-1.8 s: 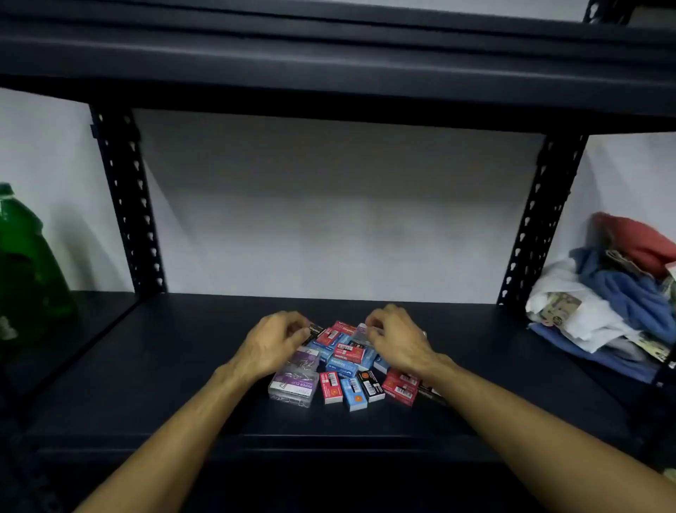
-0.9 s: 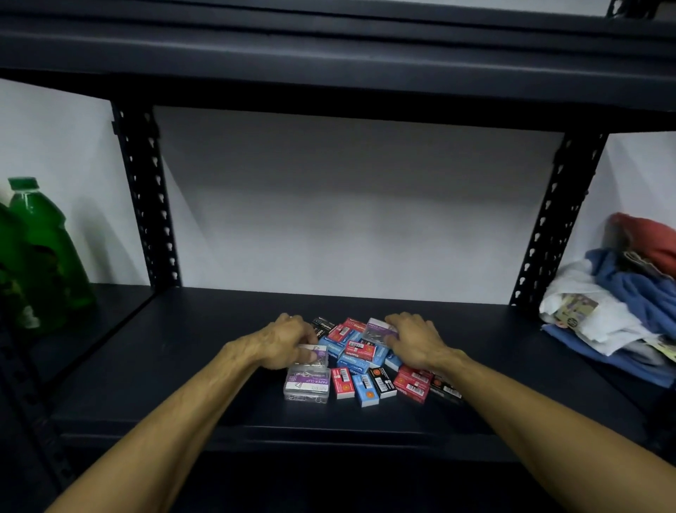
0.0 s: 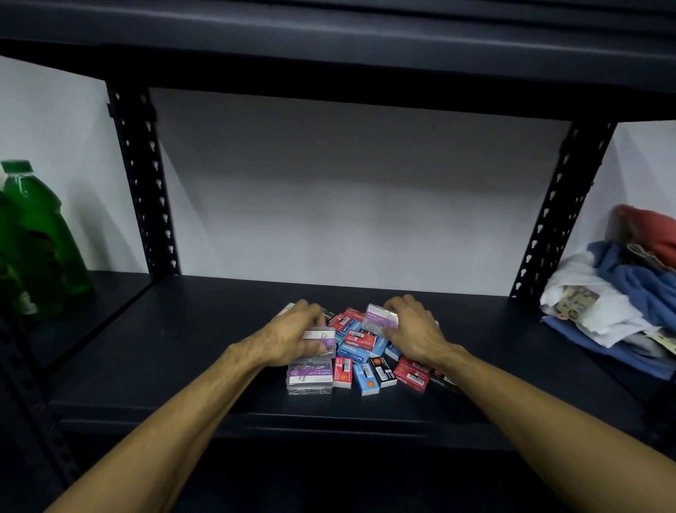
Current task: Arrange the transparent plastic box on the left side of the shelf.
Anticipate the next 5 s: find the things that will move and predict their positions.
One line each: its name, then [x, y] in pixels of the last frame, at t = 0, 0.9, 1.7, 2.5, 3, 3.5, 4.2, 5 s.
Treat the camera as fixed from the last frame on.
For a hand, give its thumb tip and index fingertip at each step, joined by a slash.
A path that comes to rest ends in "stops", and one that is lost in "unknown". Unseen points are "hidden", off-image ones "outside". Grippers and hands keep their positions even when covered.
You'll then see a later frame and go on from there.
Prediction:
clear paper clip box with purple label: [319, 341] [315, 337] [231, 307] [201, 307] stops
clear paper clip box with purple label: [380, 320] [379, 320] [281, 308] [244, 306] stops
left hand: [325, 344]/[319, 329] [310, 339]/[321, 321] [219, 316]/[229, 297] [186, 313]/[195, 300] [189, 310]/[197, 297] [184, 310]/[195, 297] [275, 280]/[278, 268] [421, 323]/[423, 307]
right hand: [379, 329]/[385, 305] [381, 327]/[384, 313] [290, 313]/[287, 296] [254, 310]/[246, 295] [253, 311]/[246, 296] [255, 308]/[248, 294] [325, 289]/[322, 281] [443, 346]/[448, 341]

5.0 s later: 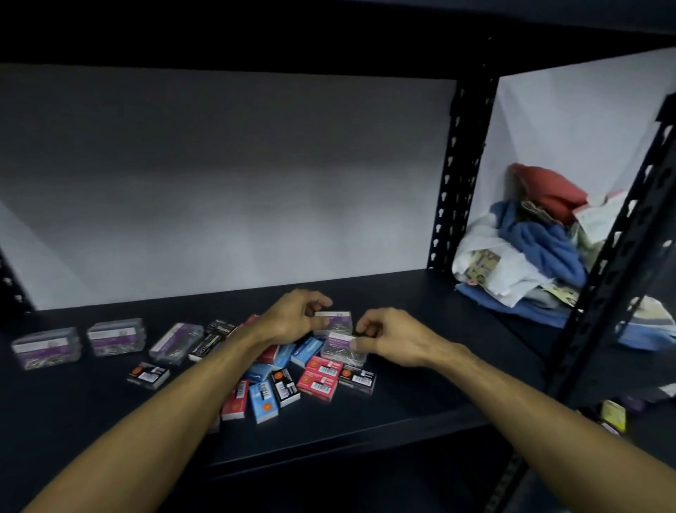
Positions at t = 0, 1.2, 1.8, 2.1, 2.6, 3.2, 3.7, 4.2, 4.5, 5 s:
clear paper clip box with purple label: [334, 323] [327, 313] [326, 310] [304, 304] [196, 307] [29, 358] [2, 388] stops
clear paper clip box with purple label: [343, 349] [354, 341] [364, 338] [349, 320] [261, 307] [124, 341] [72, 377] [79, 376] stops
left hand: [329, 319]/[332, 300] [325, 325]/[329, 301] [322, 319]/[328, 298] [297, 313]/[305, 290] [192, 319]/[197, 292] [23, 375]/[33, 342] outside/[3, 371] outside/[12, 369] outside/[12, 366] [8, 390]/[17, 355]
right hand: [349, 343]/[356, 335] [361, 354]/[359, 327] [366, 343]/[363, 321] [352, 326]/[349, 306] [267, 311]/[263, 294] [136, 344]/[133, 322] [86, 380]/[87, 359] [89, 380]/[92, 355] [95, 374]/[97, 352] [98, 370]/[101, 342]

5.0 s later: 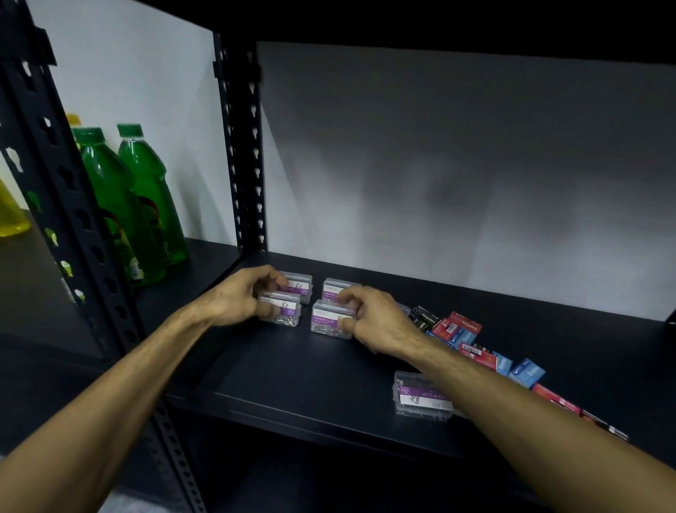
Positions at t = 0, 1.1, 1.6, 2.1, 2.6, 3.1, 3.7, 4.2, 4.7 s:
clear paper clip box with purple label: [423, 396] [423, 396] [420, 395] [420, 390] [411, 383] [403, 378] [361, 361] [352, 357] [336, 361]
clear paper clip box with purple label: [397, 313] [397, 313] [386, 317] [391, 317] [404, 314] [411, 314] [411, 344] stops
left hand: [278, 313]/[286, 288] [408, 389]/[413, 349] [418, 418]/[425, 374] [417, 416]/[424, 370] [413, 405]/[418, 360] [403, 396]/[404, 372] [358, 365]/[365, 338] [343, 367]/[354, 346] [332, 359]/[351, 341]
right hand: [339, 321]/[339, 296] [409, 305]/[402, 287] [402, 315]/[381, 294] [399, 317]/[389, 298] [409, 325]/[407, 296] [414, 327]/[410, 303] [414, 358]/[411, 335] [412, 368]/[413, 342] [411, 358]/[408, 335]

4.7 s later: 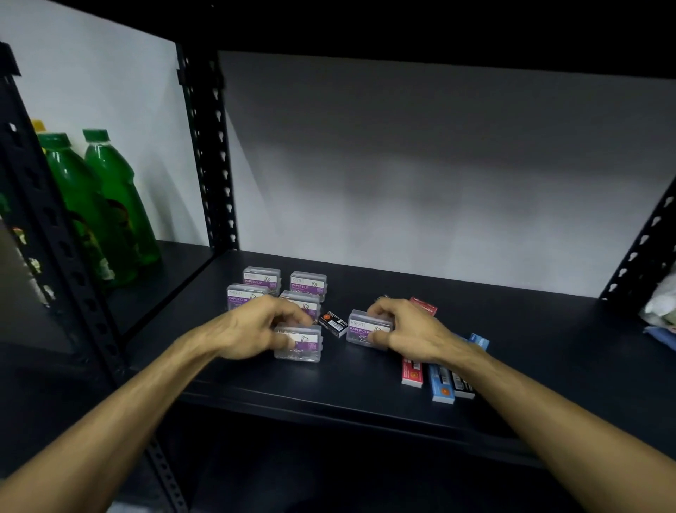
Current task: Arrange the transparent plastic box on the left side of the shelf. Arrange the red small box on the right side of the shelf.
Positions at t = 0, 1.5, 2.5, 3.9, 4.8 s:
clear paper clip box with purple label: [299, 343] [238, 325] [230, 323] stops
clear paper clip box with purple label: [369, 329] [288, 332] [273, 330] stops
small red staple box: [490, 375] [490, 375] [490, 375] [513, 364] [520, 356]
left hand: [295, 341]/[313, 324] [230, 326]/[249, 311] [433, 319]/[438, 307] [497, 368]/[489, 373] [480, 368]/[496, 356]
right hand: [369, 337]/[366, 317] [284, 335]/[284, 316] [493, 329]/[489, 325] [506, 370]/[493, 355] [524, 343]/[507, 337]

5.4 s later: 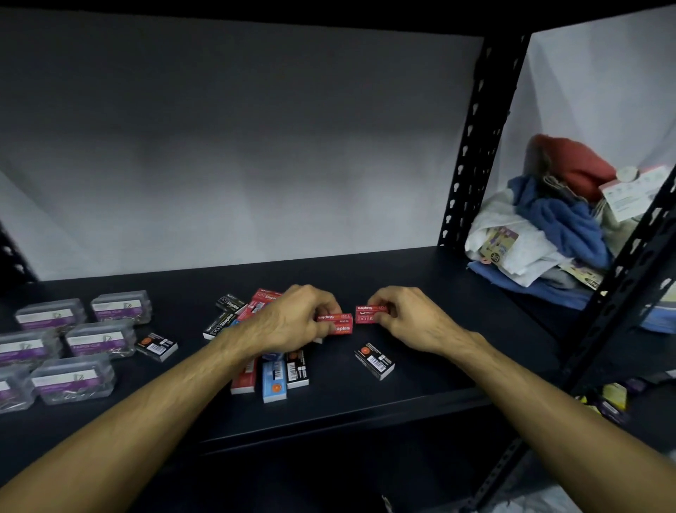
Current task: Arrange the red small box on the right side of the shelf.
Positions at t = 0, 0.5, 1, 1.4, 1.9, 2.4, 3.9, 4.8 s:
small red staple box: [336, 324] [380, 288] [397, 283] stops
small red staple box: [371, 314] [428, 283] [434, 278] [432, 278] [426, 277] stops
small red staple box: [266, 296] [266, 296] [266, 296] [266, 296] [266, 296] [266, 296] [274, 294] [280, 295]
left hand: [338, 325]/[341, 319] [382, 289]/[383, 284] [396, 285]/[400, 279] [398, 287]/[399, 269] [322, 285]/[323, 271] [245, 302]/[249, 293] [257, 311]/[256, 305] [252, 319]/[260, 300]
right hand: [376, 313]/[368, 309] [435, 282]/[426, 280] [441, 276]/[432, 279] [435, 283]/[429, 261] [416, 277]/[415, 251] [306, 286]/[300, 274] [281, 296]/[275, 288] [284, 298]/[280, 287]

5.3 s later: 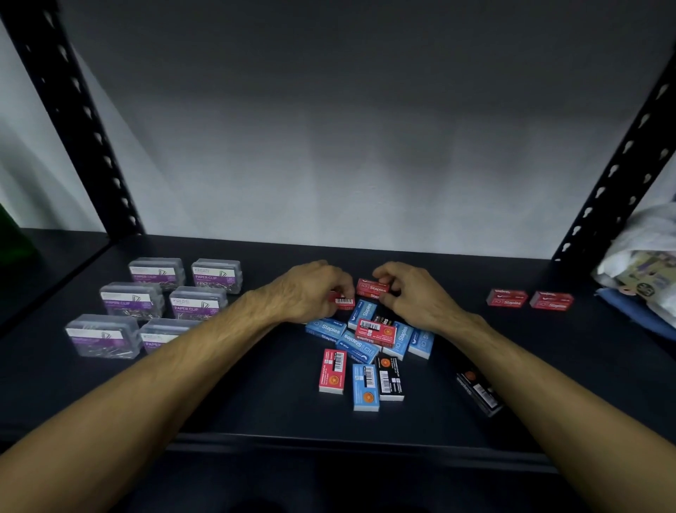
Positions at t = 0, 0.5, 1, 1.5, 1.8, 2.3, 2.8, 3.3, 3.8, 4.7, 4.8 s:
small red staple box: [343, 301] [343, 291] [342, 287] [341, 289] [346, 286] [458, 296] [520, 317] [522, 320] stops
small red staple box: [372, 289] [373, 289] [373, 288] [377, 293] [392, 290] [538, 312] [581, 323] [577, 323] [577, 324] [586, 336] [586, 336]
left hand: [337, 304]/[352, 293] [339, 285]/[351, 283] [339, 278]/[349, 274] [334, 291]/[346, 277] [339, 288]/[350, 280] [453, 298]/[463, 290] [511, 319]/[518, 305] [514, 322]/[522, 308] [493, 310]/[494, 284] [353, 376]/[348, 343] [355, 380]/[350, 345]
right hand: [379, 295]/[373, 271] [378, 289]/[379, 274] [377, 289]/[380, 282] [378, 298]/[375, 280] [396, 291]/[387, 283] [540, 313]/[526, 303] [588, 324]/[571, 316] [582, 322]/[562, 315] [565, 309]/[560, 289] [376, 339]/[365, 319] [377, 342]/[366, 322]

